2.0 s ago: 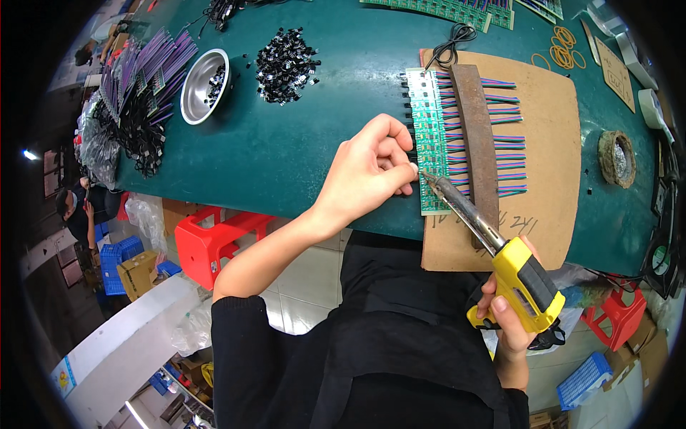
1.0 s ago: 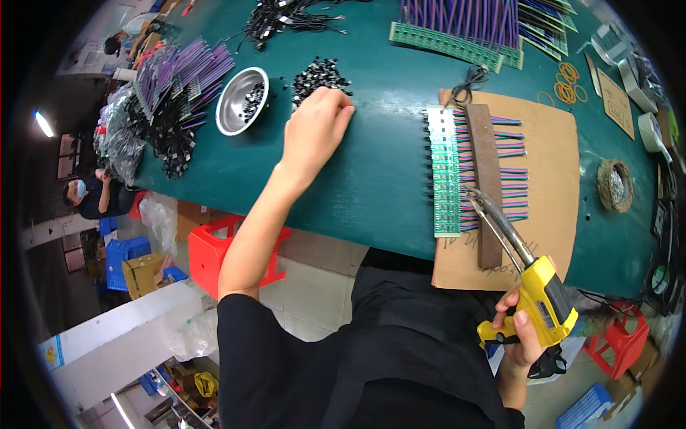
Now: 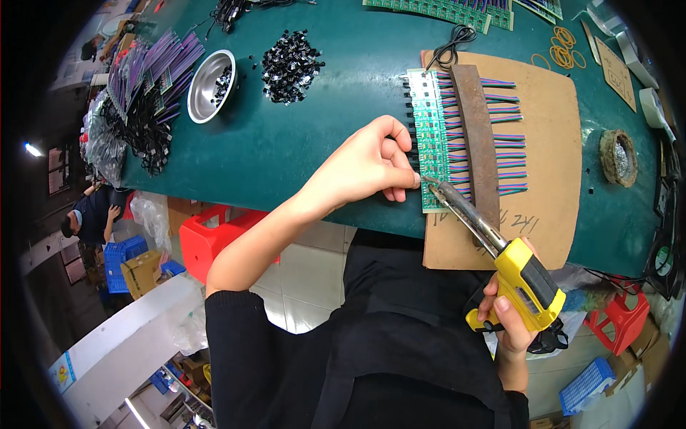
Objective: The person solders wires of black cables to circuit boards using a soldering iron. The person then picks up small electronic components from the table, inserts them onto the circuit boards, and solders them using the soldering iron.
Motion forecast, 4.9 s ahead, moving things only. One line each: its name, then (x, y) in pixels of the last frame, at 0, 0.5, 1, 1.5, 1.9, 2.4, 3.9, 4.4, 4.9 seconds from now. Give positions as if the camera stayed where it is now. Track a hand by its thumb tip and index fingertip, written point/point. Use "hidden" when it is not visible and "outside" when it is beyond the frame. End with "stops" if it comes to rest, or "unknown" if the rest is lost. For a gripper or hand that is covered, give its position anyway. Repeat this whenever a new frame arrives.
yellow soldering gun: (519, 272) (517, 277) (517, 276) (521, 281) (618, 247) (633, 250) (527, 279) (522, 280) (524, 285)
left hand: (417, 178)/(405, 150) (419, 177)/(406, 150) (417, 178)/(404, 150) (420, 176)/(406, 148) (415, 177)/(408, 152) (313, 82)/(316, 73) (411, 190)/(402, 157) stops
right hand: (499, 302)/(518, 242) (495, 304)/(515, 246) (492, 305)/(515, 245) (498, 310)/(522, 250) (596, 257)/(627, 238) (620, 265)/(645, 243) (507, 309)/(525, 246) (500, 310)/(519, 250) (500, 312)/(523, 252)

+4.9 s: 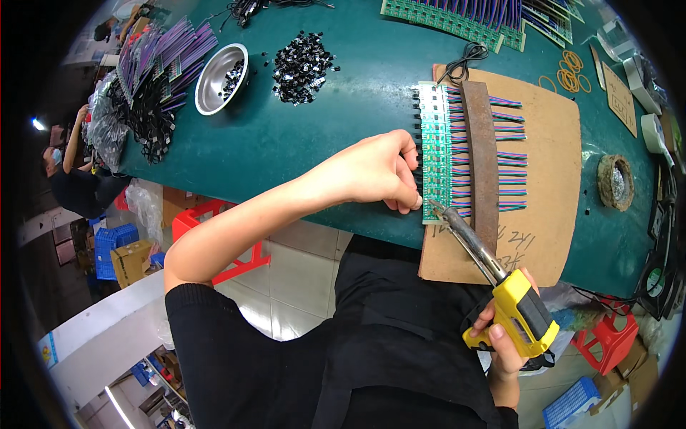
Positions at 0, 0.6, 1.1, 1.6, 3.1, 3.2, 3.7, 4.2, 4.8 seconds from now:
yellow soldering gun: (517, 300) (513, 302) (522, 304) (534, 295) (516, 301) (515, 301) (514, 304) (514, 309) (601, 264)
left hand: (415, 202)/(409, 170) (414, 202)/(408, 170) (414, 201)/(409, 170) (324, 79)/(328, 70) (413, 211)/(407, 185) stops
right hand: (492, 326)/(518, 268) (488, 328)/(513, 272) (497, 329)/(523, 271) (513, 322)/(534, 264) (495, 329)/(517, 271) (494, 330)/(515, 274) (492, 333)/(514, 275) (493, 334)/(517, 278) (585, 284)/(618, 255)

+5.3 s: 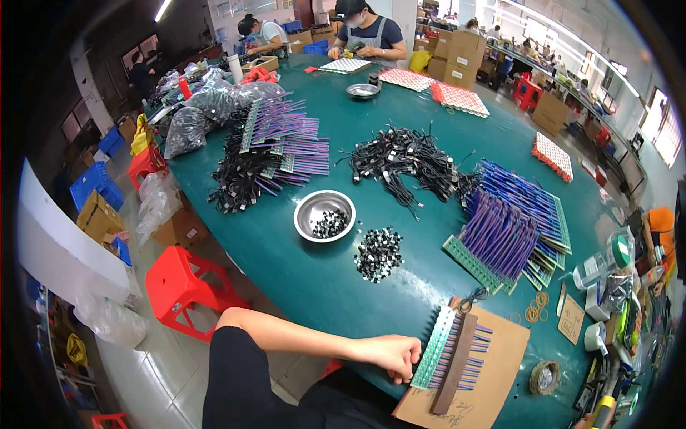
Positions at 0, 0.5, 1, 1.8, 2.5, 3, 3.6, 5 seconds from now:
yellow soldering gun: (606, 410) (596, 376) (579, 370) outside (547, 401) (503, 370) (492, 391) (494, 392)
coiled black USB cable: (469, 300) (472, 298) (458, 290) (415, 310) stops
coiled black USB cable: hidden hidden hidden hidden (453, 265) (418, 368) (429, 312) (432, 313)
left hand: (411, 374)/(410, 362) (467, 299)/(464, 280) (453, 300)/(464, 292) (407, 270)/(418, 274) (466, 239)/(463, 239) (474, 376)/(471, 374) (439, 318)/(437, 314) (441, 321)/(439, 315)
right hand: (577, 426)/(597, 412) (588, 394)/(598, 372) (574, 387)/(575, 369) outside/(593, 428) (530, 411)/(536, 395) (479, 376)/(514, 351) (476, 401)/(481, 382) (477, 400)/(479, 386)

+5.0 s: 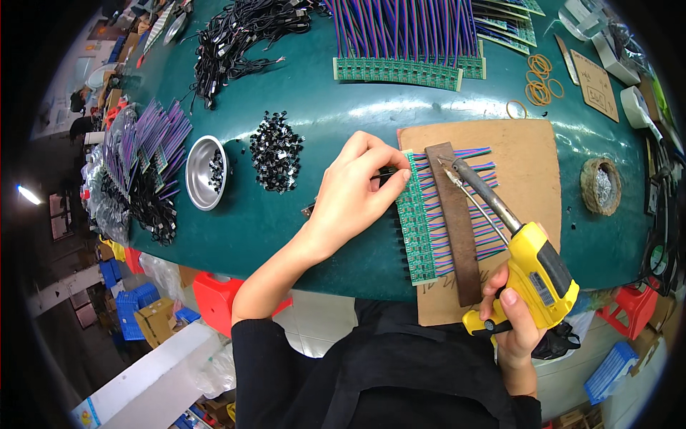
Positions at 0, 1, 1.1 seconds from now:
yellow soldering gun: (535, 264) (503, 254) (503, 254)
left hand: (403, 177)/(397, 170) (387, 178)/(398, 166) (387, 178)/(399, 166)
right hand: (509, 291)/(510, 254) (474, 284)/(490, 230) (473, 283)/(490, 230)

